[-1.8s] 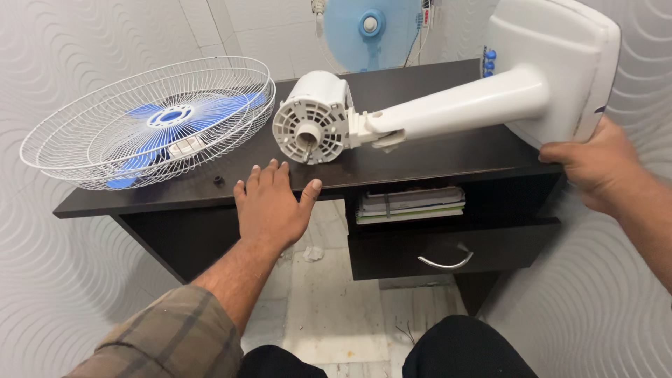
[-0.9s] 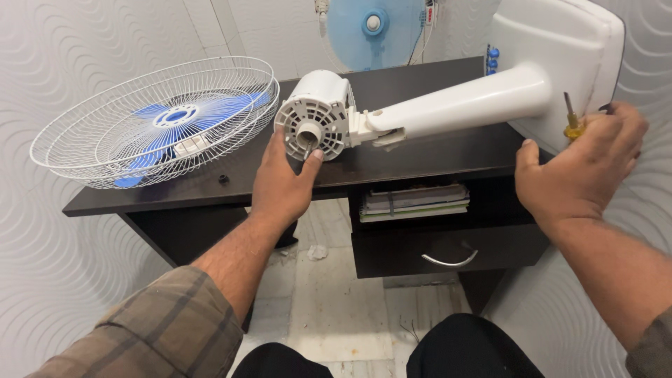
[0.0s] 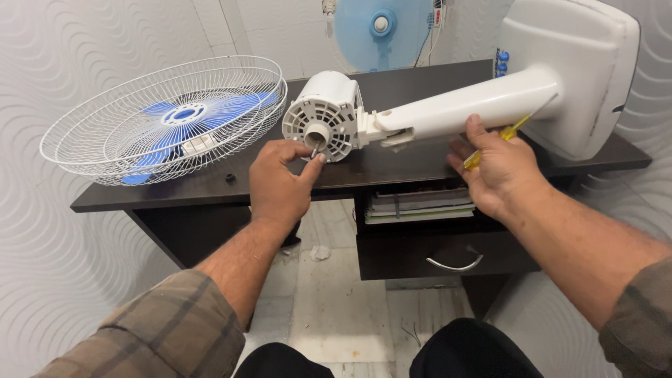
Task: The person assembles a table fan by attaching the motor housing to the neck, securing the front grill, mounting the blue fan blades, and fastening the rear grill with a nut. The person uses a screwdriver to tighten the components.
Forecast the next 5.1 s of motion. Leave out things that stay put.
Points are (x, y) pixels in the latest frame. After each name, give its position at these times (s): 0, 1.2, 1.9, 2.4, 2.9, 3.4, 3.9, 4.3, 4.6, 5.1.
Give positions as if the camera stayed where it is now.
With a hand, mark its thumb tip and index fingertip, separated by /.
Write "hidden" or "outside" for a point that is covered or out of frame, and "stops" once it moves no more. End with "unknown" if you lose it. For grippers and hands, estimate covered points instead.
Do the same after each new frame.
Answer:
white table fan body (motor, neck and base): (467, 107) (471, 40) (463, 46) (460, 48) (461, 49) (464, 46) stops
yellow-handled screwdriver: (508, 133) (499, 102) (548, 101) (575, 108) (585, 109) (583, 112) (560, 117) (470, 126) (429, 132) (364, 145)
left hand: (319, 159)/(310, 155) (320, 40)/(302, 54) (350, 132)/(284, 77) (355, 147)/(300, 102) (355, 150)/(293, 98) (348, 154)/(294, 101) (334, 160)/(277, 110) (310, 171)/(277, 137) (265, 169)/(259, 168) (221, 156)/(210, 152)
right hand: (471, 120)/(469, 122) (495, 42)/(476, 74) (502, 72)/(511, 89) (541, 121)/(554, 119) (550, 124)/(572, 119) (550, 128)/(575, 121) (537, 122)/(552, 126) (443, 126)/(440, 136) (400, 125)/(399, 154) (335, 144)/(343, 171)

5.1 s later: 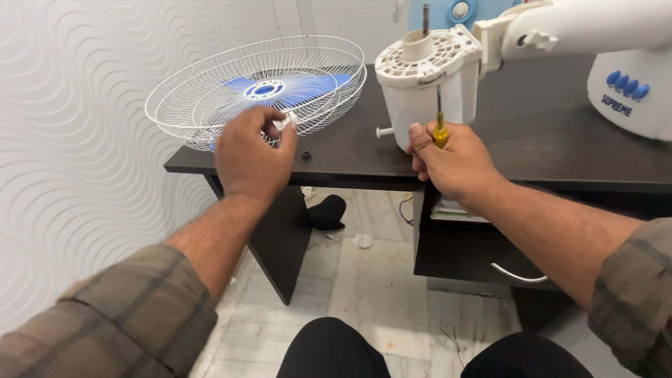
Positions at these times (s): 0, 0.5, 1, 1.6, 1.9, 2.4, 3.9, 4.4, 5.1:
white table fan body (motor, neck and base): (583, 27) (583, 27) (583, 27) (583, 27) (583, 27) (593, 33) (577, 40) (577, 41) (548, 38)
yellow-handled screwdriver: (440, 130) (422, 134) (408, 136) (476, 135) (588, 123) outside outside stops
white plastic ring nut: (284, 123) (284, 123) (280, 124) (292, 77) (345, 101) hidden hidden hidden hidden
left hand: (292, 128)/(281, 122) (309, 142)/(272, 113) (299, 145)/(259, 142) (304, 66)/(273, 88) (326, 84)/(322, 91) (418, 138)/(354, 83) (425, 103)/(382, 97) (427, 125)/(392, 80) (409, 134)/(353, 82)
right hand: (410, 126)/(411, 156) (393, 131)/(391, 160) (379, 134)/(378, 163) (445, 124)/(442, 160) (560, 105)/(546, 142) outside (666, 107)/outside outside outside

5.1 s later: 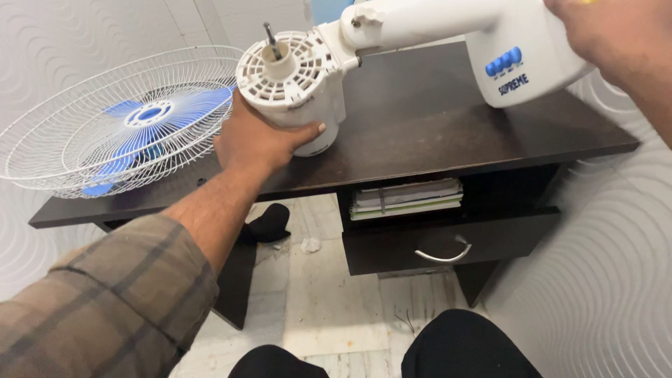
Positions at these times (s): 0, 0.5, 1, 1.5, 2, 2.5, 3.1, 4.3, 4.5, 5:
white table fan body (motor, neck and base): (430, 19) (429, 13) (433, 36) (438, 35) (439, 52) (444, 68) (464, 65) stops
yellow-handled screwdriver: (577, 63) (578, 65) (600, 26) (547, 85) (577, 52) (613, 12) (605, 46) (411, 129) (405, 128) (404, 124)
white plastic ring nut: hidden hidden hidden hidden hidden hidden hidden (299, 165) (328, 143) (379, 141)
left hand: (321, 131)/(255, 84) (317, 122)/(256, 82) (319, 119)/(263, 83) (320, 119)/(263, 87) (320, 123)/(266, 90) (321, 125)/(271, 88) (334, 118)/(291, 82) (290, 158)/(291, 151) (321, 143)/(318, 155) (358, 146)/(341, 179)
right hand: (556, 6)/(580, 26) (526, 87)/(550, 73) (572, 16)/(572, 32) (522, 92)/(541, 83) outside/(589, 8) (581, 6)/(600, 18) (581, 45)/(621, 42) (382, 146)/(387, 150) (377, 148)/(378, 144) (381, 148)/(386, 149)

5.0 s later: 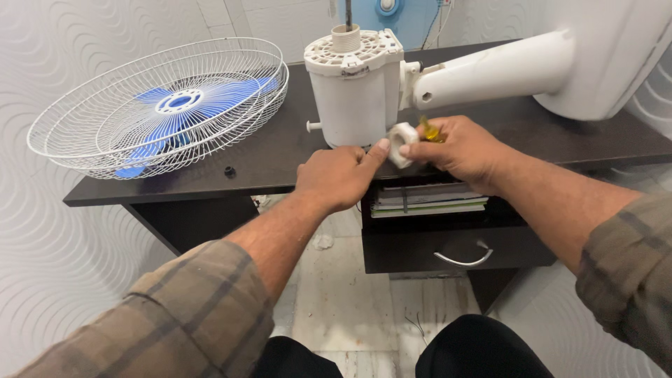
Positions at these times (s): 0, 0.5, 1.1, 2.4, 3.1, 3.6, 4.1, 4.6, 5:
white table fan body (motor, neck and base): (488, 73) (488, 73) (496, 72) (540, 67) (445, 100) (449, 101) (438, 101) (436, 109) (435, 109)
yellow-handled screwdriver: (428, 129) (442, 127) (443, 121) (452, 39) hidden hidden hidden (384, 29) (383, 36)
white plastic ring nut: (402, 145) (416, 142) (415, 137) hidden hidden hidden (348, 40) (349, 31) (349, 34)
left hand: (383, 148)/(361, 180) (341, 23)/(285, 37) (347, 11)/(329, 39) (334, 46)/(339, 45) (347, 40)/(340, 52) (331, 35)/(343, 47) (333, 33)/(340, 51) (358, 54)/(350, 43) (349, 53)/(336, 41)
right hand: (404, 152)/(408, 153) (412, 144)/(420, 147) (413, 141)/(419, 144) (420, 39)/(430, 46) (388, 43)/(389, 50) (370, 39)/(386, 47) (360, 40)/(385, 42) (359, 55)/(373, 33) (362, 55)/(370, 21)

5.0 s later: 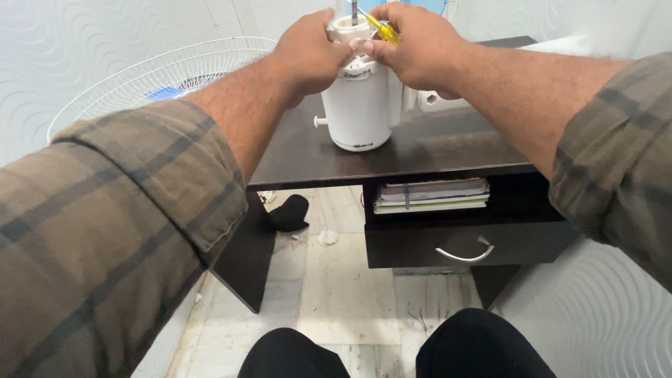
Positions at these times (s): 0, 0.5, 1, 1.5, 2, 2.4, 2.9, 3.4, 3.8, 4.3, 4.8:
white table fan body (motor, neck and base): (436, 102) (498, 67) (498, 70) (498, 69) (509, 74) (515, 75) (518, 70) (505, 72) (511, 67) (456, 105) (453, 105)
yellow-handled screwdriver: (385, 31) (388, 37) (393, 43) (401, 47) (403, 40) (395, 47) (401, 50) (399, 51) (398, 38) (393, 35) (391, 34)
white plastic ring nut: (353, 29) (354, 31) (355, 30) (358, 30) (357, 37) (355, 40) (362, 49) (364, 46) (368, 48) (358, 42) (359, 41)
left hand: (353, 49)/(341, 37) (348, 47)/(327, 14) (351, 60)/(336, 5) (357, 65)/(338, 11) (359, 69)/(336, 17) (361, 70)/(338, 17) (364, 17)/(369, 17) (366, 31)/(361, 25) (366, 40)/(361, 36) (353, 59)/(343, 15) (371, 28)/(357, 43)
right hand: (366, 49)/(373, 17) (374, 53)/(377, 23) (380, 53)/(381, 22) (384, 56)/(384, 23) (389, 45)/(386, 21) (383, 57)/(379, 21) (389, 61)/(380, 33) (385, 66)/(377, 33) (369, 57)/(369, 41) (376, 73)/(371, 29) (372, 72)/(370, 39)

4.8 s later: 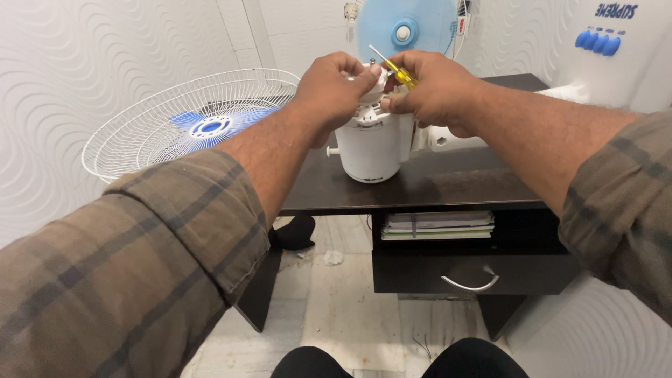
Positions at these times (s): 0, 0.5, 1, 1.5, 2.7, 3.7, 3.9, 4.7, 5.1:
white table fan body (motor, neck and base): (457, 141) (457, 141) (460, 141) (459, 140) (459, 143) (519, 106) (529, 102) (518, 110) (516, 109)
yellow-handled screwdriver: (400, 75) (401, 75) (403, 74) (402, 74) (407, 72) (405, 74) (406, 65) (416, 70) (406, 77)
left hand: (382, 69)/(369, 80) (375, 90)/(351, 47) (355, 77)/(351, 74) (368, 86)/(364, 78) (342, 77)/(318, 58) (345, 84)/(314, 64) (356, 92)/(318, 66) (369, 87)/(328, 69) (376, 72)/(341, 54)
right hand: (382, 107)/(380, 77) (384, 107)/(382, 64) (386, 105)/(394, 77) (384, 105)/(388, 83) (386, 106)/(396, 83) (385, 110)/(394, 81) (385, 108)/(395, 60) (387, 104)/(414, 89) (391, 94)/(414, 70)

